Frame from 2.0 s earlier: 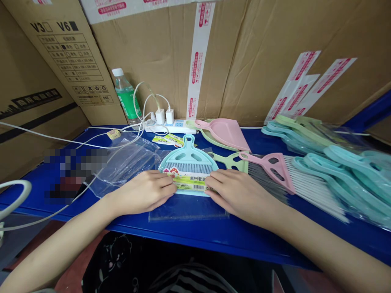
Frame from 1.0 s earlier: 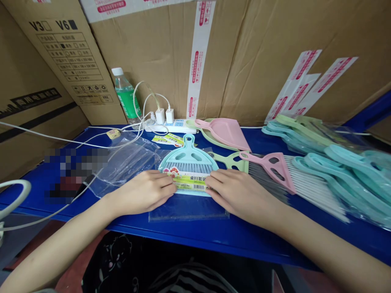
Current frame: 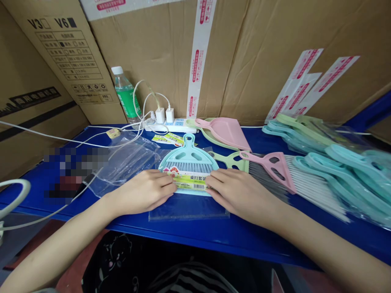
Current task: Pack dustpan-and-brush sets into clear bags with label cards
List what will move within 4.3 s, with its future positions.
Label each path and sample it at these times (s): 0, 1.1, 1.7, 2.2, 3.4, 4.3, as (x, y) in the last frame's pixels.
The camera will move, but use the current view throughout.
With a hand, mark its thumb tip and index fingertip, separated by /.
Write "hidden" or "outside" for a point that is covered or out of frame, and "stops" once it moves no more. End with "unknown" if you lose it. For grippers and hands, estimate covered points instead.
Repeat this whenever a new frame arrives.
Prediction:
right hand: (208, 187)/(210, 191) (208, 187)/(210, 191) (208, 188)/(210, 192) (205, 192)/(209, 191) (218, 183)/(209, 189) (214, 186)/(211, 194)

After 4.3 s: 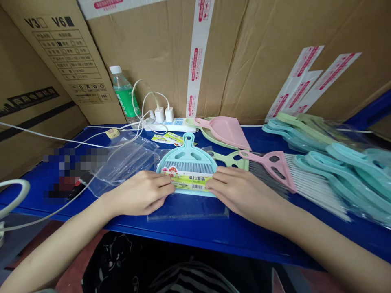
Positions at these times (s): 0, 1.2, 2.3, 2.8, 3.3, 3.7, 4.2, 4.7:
right hand: (213, 185)/(210, 194) (208, 192)/(210, 198) stops

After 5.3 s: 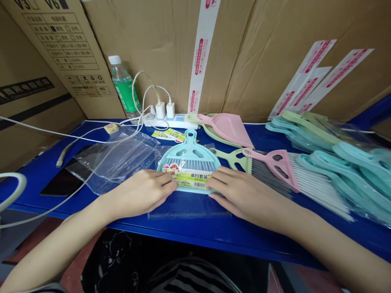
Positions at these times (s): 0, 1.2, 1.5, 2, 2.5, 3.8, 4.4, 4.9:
right hand: (210, 192)/(210, 194) (213, 188)/(213, 195) (215, 189)/(213, 196) (219, 188)/(212, 196) (216, 187)/(211, 195) (217, 186)/(209, 194) (212, 188)/(215, 197) (219, 194)/(215, 200)

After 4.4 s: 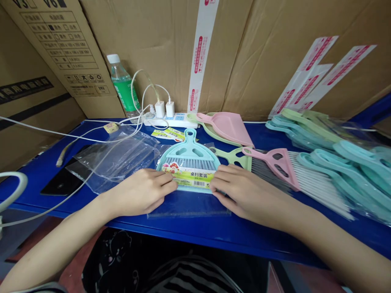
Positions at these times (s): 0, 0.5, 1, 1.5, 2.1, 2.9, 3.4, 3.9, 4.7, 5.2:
left hand: (165, 191)/(168, 194) (168, 191)/(166, 196) (170, 191)/(168, 195) (172, 210)/(182, 193) (169, 192)/(177, 197) (165, 173)/(163, 177) (162, 172)/(163, 169) (160, 174)/(163, 170) (160, 172)/(163, 170) (163, 175)/(173, 181)
right hand: (212, 187)/(214, 196) (218, 193)/(215, 198) (221, 198)/(204, 197) (234, 210)/(210, 202) (215, 205)/(211, 201) (219, 180)/(208, 183) (217, 176)/(209, 180) (208, 182)/(198, 177) (216, 178)/(200, 180) (215, 178)/(200, 182)

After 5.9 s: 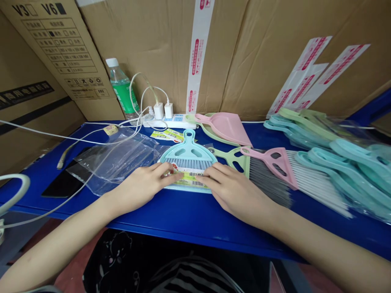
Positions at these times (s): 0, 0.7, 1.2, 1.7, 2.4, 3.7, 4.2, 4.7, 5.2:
left hand: (160, 177)/(182, 175) (159, 178)/(182, 175) (160, 179)/(181, 174) (161, 181)/(180, 175) (161, 182)/(178, 176) (160, 183)/(178, 177) (161, 183)/(179, 176) (161, 181)/(181, 174) (159, 178)/(172, 173)
right hand: (209, 181)/(197, 183) (208, 181)/(197, 183) (210, 182)/(196, 182) (209, 182)/(197, 184) (209, 183)/(197, 182) (210, 183)/(195, 182) (209, 184)/(194, 181) (207, 184)/(188, 178) (207, 183)/(198, 182)

